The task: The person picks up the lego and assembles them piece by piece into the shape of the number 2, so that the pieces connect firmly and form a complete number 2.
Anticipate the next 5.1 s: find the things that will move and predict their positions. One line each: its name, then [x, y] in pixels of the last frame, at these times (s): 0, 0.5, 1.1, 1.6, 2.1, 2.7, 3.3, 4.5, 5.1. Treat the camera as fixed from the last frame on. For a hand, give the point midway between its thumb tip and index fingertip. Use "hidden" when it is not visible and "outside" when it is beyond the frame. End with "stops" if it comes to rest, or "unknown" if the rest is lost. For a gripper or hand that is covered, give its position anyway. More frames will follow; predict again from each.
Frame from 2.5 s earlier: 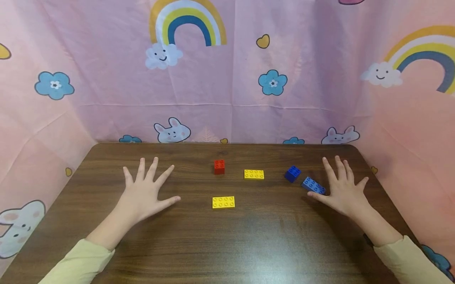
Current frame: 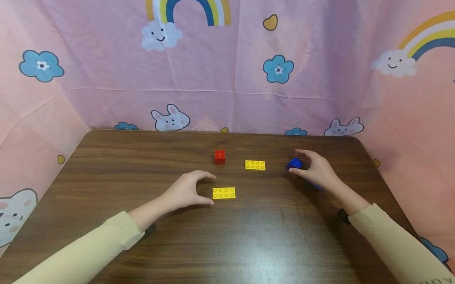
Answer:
dark blue square brick: [295, 164] [295, 164] [295, 164] [293, 163] [285, 161] [267, 164] [249, 167] [227, 179] [224, 183]
right hand: [286, 160] [286, 163] [287, 164] [286, 163] [277, 162] [259, 164] [241, 168] [218, 181] [215, 184]

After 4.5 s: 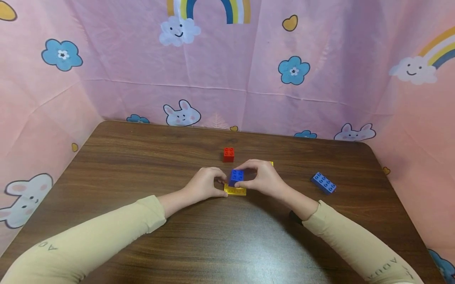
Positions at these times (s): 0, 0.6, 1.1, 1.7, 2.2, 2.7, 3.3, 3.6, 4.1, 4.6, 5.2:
dark blue square brick: [237, 177] [233, 181] [231, 183] stops
right hand: [227, 178] [224, 182] stops

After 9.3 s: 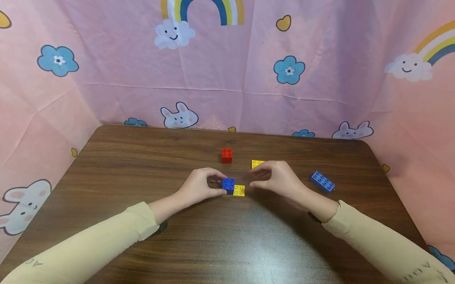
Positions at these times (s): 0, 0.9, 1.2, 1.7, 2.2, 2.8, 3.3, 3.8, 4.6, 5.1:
right hand: [243, 179] [285, 164] [296, 161] [308, 164] [316, 171] [316, 177] stops

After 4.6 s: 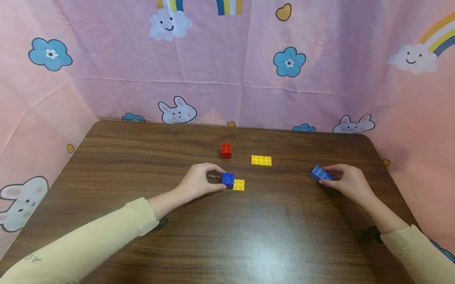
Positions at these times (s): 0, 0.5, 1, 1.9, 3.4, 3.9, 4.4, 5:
light blue long brick: [322, 176] [320, 174] [309, 166] [278, 159] [241, 168] [237, 173] stops
right hand: [314, 175] [313, 173] [300, 165] [268, 159] [232, 169] [227, 173] [225, 175] [225, 177]

